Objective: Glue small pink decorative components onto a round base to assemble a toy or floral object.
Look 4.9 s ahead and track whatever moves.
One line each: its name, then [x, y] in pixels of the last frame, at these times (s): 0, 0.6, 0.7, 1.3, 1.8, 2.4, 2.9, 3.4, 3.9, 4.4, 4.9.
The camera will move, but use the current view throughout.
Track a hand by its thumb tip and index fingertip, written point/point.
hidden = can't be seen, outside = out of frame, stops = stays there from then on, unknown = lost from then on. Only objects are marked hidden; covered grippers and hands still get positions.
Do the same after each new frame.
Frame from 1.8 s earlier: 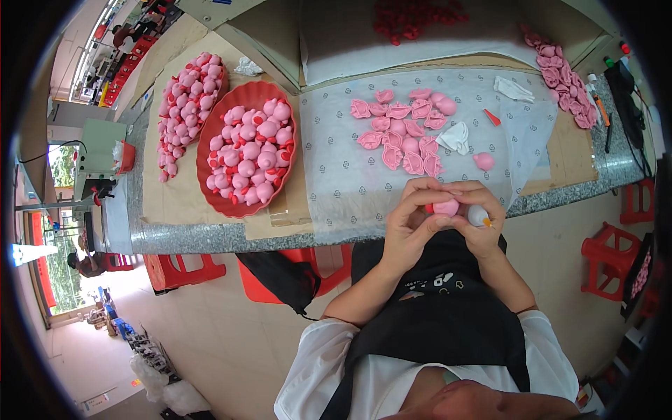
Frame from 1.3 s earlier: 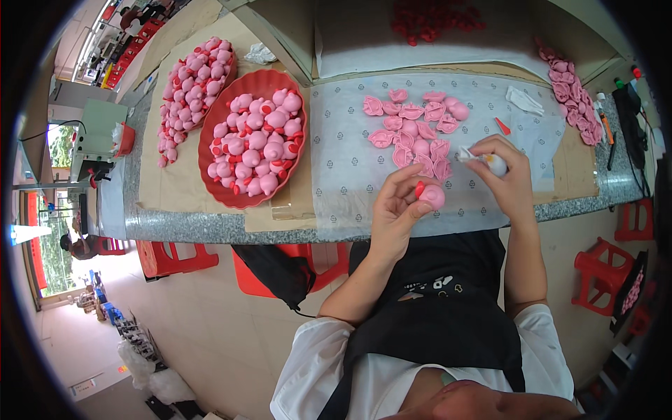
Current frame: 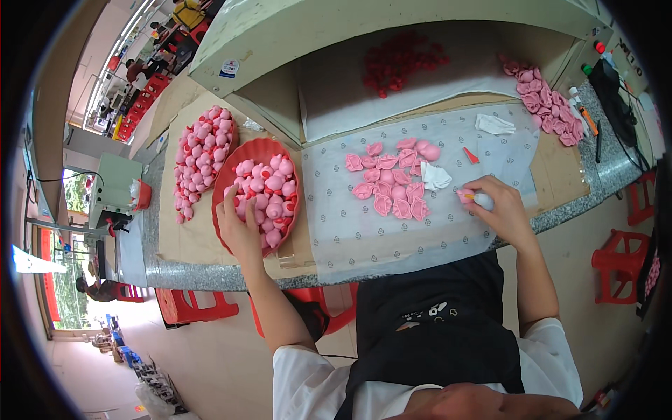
glue bottle with orange nozzle: [481, 199] [466, 167] [474, 165] [462, 70] [479, 81] [482, 216] [477, 230] [468, 233] [468, 229] [465, 232] [516, 233]
crumpled white tissue: [435, 176] [448, 164] stops
pink half shell: [465, 196] [465, 196] [465, 196] [465, 196] [463, 194] [440, 207] [440, 227] [432, 232] [435, 239] [418, 228] [425, 237]
red toy feet piece: hidden hidden hidden hidden [464, 80] [456, 215] [450, 225] [445, 230] [447, 233] [430, 238] [427, 250]
left hand: [253, 201]/[237, 186] [417, 217]/[406, 199] [419, 215]/[407, 196] [432, 201]/[427, 185] [462, 207]/[459, 188] [439, 228]/[436, 212] [433, 236]/[431, 222] [433, 232]/[430, 224] [435, 230]/[434, 229] [418, 251]/[419, 214] [405, 239]/[433, 220]
right hand: [472, 207]/[473, 189] [462, 176]/[462, 161] [467, 176]/[468, 161] [459, 78]/[455, 63] [467, 91]/[462, 74] [457, 221]/[457, 202] [446, 233]/[449, 213] [440, 238]/[440, 223] [440, 241]/[445, 232] [447, 242]/[449, 219] [519, 252]/[524, 214]

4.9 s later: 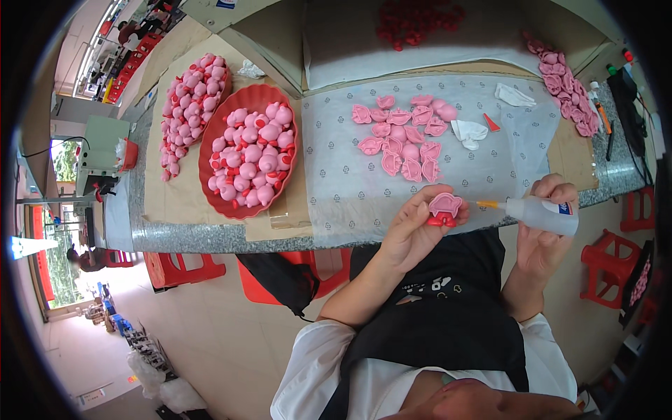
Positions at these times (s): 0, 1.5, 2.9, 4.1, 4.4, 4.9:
glue bottle with orange nozzle: [544, 214] [504, 253] [520, 244] [506, 250] [514, 248] [516, 251]
right hand: [548, 235]/[551, 196] [467, 282]/[509, 240] [484, 274]/[527, 232] [467, 273]/[511, 240] [475, 272]/[520, 237] [482, 279]/[525, 240]

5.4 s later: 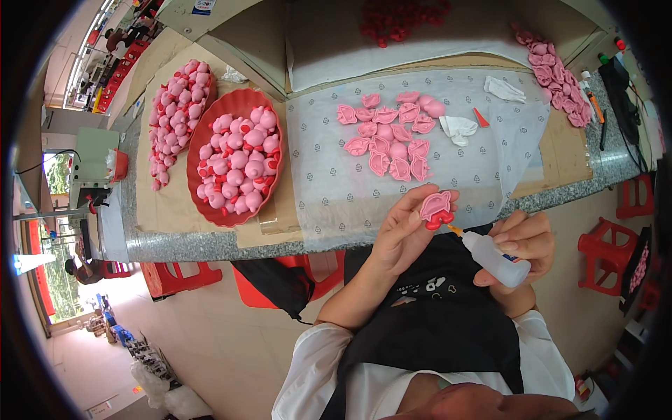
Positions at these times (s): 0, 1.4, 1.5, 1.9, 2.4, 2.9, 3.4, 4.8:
glue bottle with orange nozzle: [498, 260] [493, 262] [493, 264] [493, 262] [593, 150] [555, 100] [580, 143] [504, 220]
pink half shell: [436, 205] [443, 210] [444, 211] [445, 208] [402, 190] [408, 187] [411, 185] [461, 205]
red toy feet piece: [440, 219] [447, 225] [447, 226] [449, 224] [408, 203] [414, 201] [415, 198] [459, 222]
pink half shell: hidden hidden hidden hidden hidden hidden [559, 136] [468, 209]
left hand: [416, 217]/[436, 185] [428, 221]/[443, 190] [428, 222]/[443, 190] [429, 221]/[445, 189] [382, 200]/[398, 170] [390, 197]/[402, 168] [389, 192]/[409, 170] [454, 210]/[463, 180]
right hand: [465, 289]/[507, 248] [458, 293]/[503, 253] [457, 293]/[502, 254] [460, 291]/[506, 253] [585, 149]/[593, 141] [550, 104]/[549, 91] [564, 140]/[566, 128] [467, 225]/[474, 194]

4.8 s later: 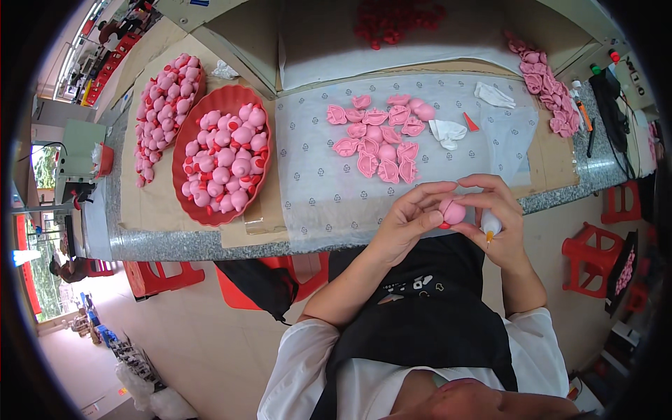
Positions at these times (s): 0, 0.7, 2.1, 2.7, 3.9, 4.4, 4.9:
glue bottle with orange nozzle: [490, 223] [476, 205] [470, 227] [479, 223] [469, 146] [450, 197] [460, 202]
crumpled white tissue: [447, 132] [447, 132] [447, 132] [447, 132] [444, 135] [407, 185] [428, 190]
pink half shell: [447, 208] [445, 212] [435, 216] [429, 216] [390, 189] [394, 190] [413, 201]
red toy feet piece: [445, 225] [449, 228] [418, 217] hidden [398, 204] [400, 204] [421, 216]
pink half shell: [455, 212] [453, 212] [439, 216] [429, 212] [393, 188] [395, 188] [413, 198]
left hand: [441, 213]/[450, 184] [442, 229]/[453, 193] [429, 224]/[431, 209] [408, 219]/[412, 204] [376, 191]/[397, 180] [382, 186]/[398, 177] [409, 202]/[414, 190]
right hand: [453, 228]/[461, 197] [463, 218]/[445, 202] [429, 232]/[446, 206] [435, 227]/[446, 210] [466, 149]/[457, 131] [419, 204]/[418, 175] [423, 203]/[432, 194]

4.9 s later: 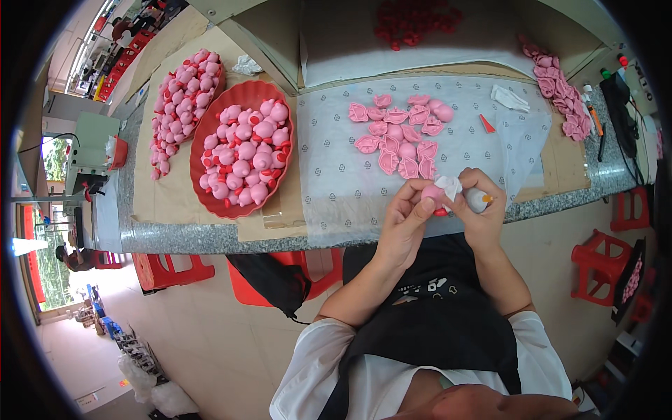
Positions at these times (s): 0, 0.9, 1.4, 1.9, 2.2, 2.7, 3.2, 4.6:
glue bottle with orange nozzle: [478, 199] [511, 210] [467, 227] [460, 235] [494, 190] [488, 216] [492, 211] [475, 199]
crumpled white tissue: [448, 187] [483, 190] [435, 203] [431, 207] [469, 172] stops
pink half shell: [433, 197] [437, 197] [438, 197] [438, 196] [428, 197] [442, 212] [453, 217] [445, 202]
red toy feet piece: [440, 212] [422, 206] [418, 205] [415, 204] [413, 204] hidden hidden [442, 214]
pink half shell: [433, 194] [439, 196] [439, 196] [439, 195] [430, 195] [442, 210] [454, 215] [448, 200]
left hand: [429, 198]/[434, 187] [450, 210]/[434, 184] [436, 208]/[434, 189] [439, 207]/[434, 188] [438, 207]/[425, 183] [435, 228]/[433, 198] [443, 226]/[446, 210] [434, 191]/[450, 176]
right hand: [442, 200]/[451, 191] [484, 198]/[485, 177] [445, 207]/[448, 197] [445, 215]/[448, 208] [478, 188]/[481, 171] [451, 225]/[459, 208] [467, 220]/[469, 209] [451, 217]/[440, 194]

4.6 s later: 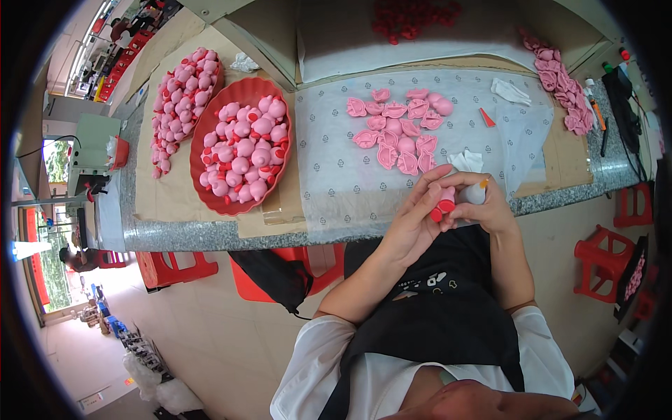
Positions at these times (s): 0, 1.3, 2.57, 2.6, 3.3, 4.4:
glue bottle with orange nozzle: [476, 193] [462, 35] [489, 192] [490, 192] [493, 197] [474, 223]
red toy feet piece: hidden [443, 32] [461, 180] [462, 180] [468, 187] [454, 211]
pink half shell: [432, 120] [433, 118] [449, 179] [450, 179] [458, 190] hidden
left hand: [433, 186]/[450, 170] [431, 121]/[425, 108] [446, 185]/[444, 167] [447, 185]/[445, 168] [454, 193]/[456, 181] [451, 199]/[429, 208]
right hand: [451, 211]/[440, 188] [445, 38]/[447, 25] [458, 192]/[461, 169] [458, 192]/[460, 170] [462, 195]/[462, 176] [446, 220]/[450, 205]

